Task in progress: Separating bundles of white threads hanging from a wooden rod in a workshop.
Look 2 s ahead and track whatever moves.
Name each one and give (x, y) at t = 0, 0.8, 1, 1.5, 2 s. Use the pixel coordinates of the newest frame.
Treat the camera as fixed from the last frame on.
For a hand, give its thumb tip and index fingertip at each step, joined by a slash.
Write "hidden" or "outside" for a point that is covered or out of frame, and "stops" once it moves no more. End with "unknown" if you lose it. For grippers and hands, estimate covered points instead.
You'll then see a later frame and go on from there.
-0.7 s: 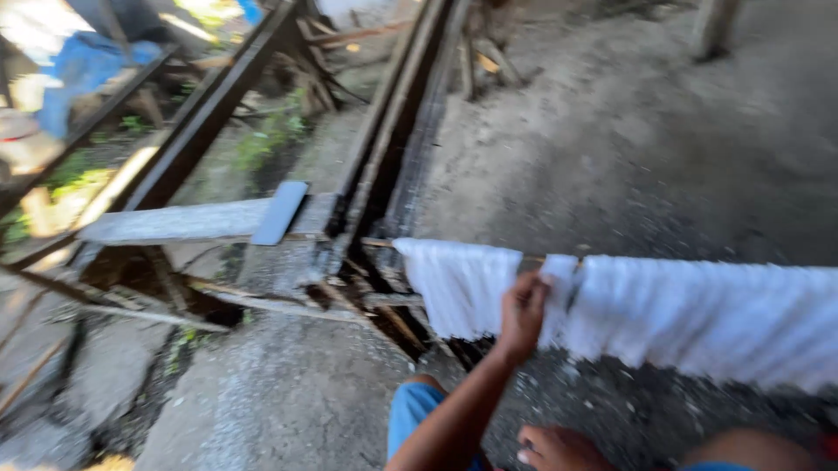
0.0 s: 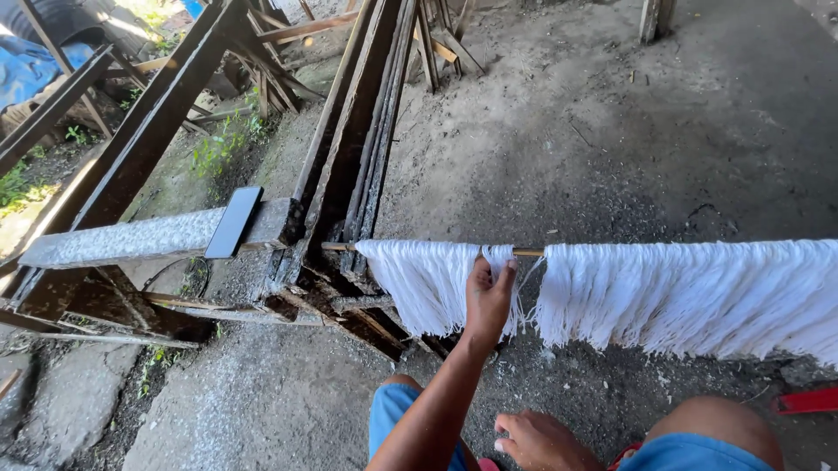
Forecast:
small bundle of white threads: (501, 288) (515, 324) (505, 324) (503, 320) (517, 312)
left hand: (516, 263)/(513, 275) (514, 290)/(518, 305) (485, 273)/(496, 289) (512, 276)/(517, 289) (516, 366)/(528, 380)
right hand: (499, 443)/(506, 441) (523, 284)/(526, 287) (571, 273)/(567, 275) (519, 280)/(521, 272) (533, 366)/(531, 387)

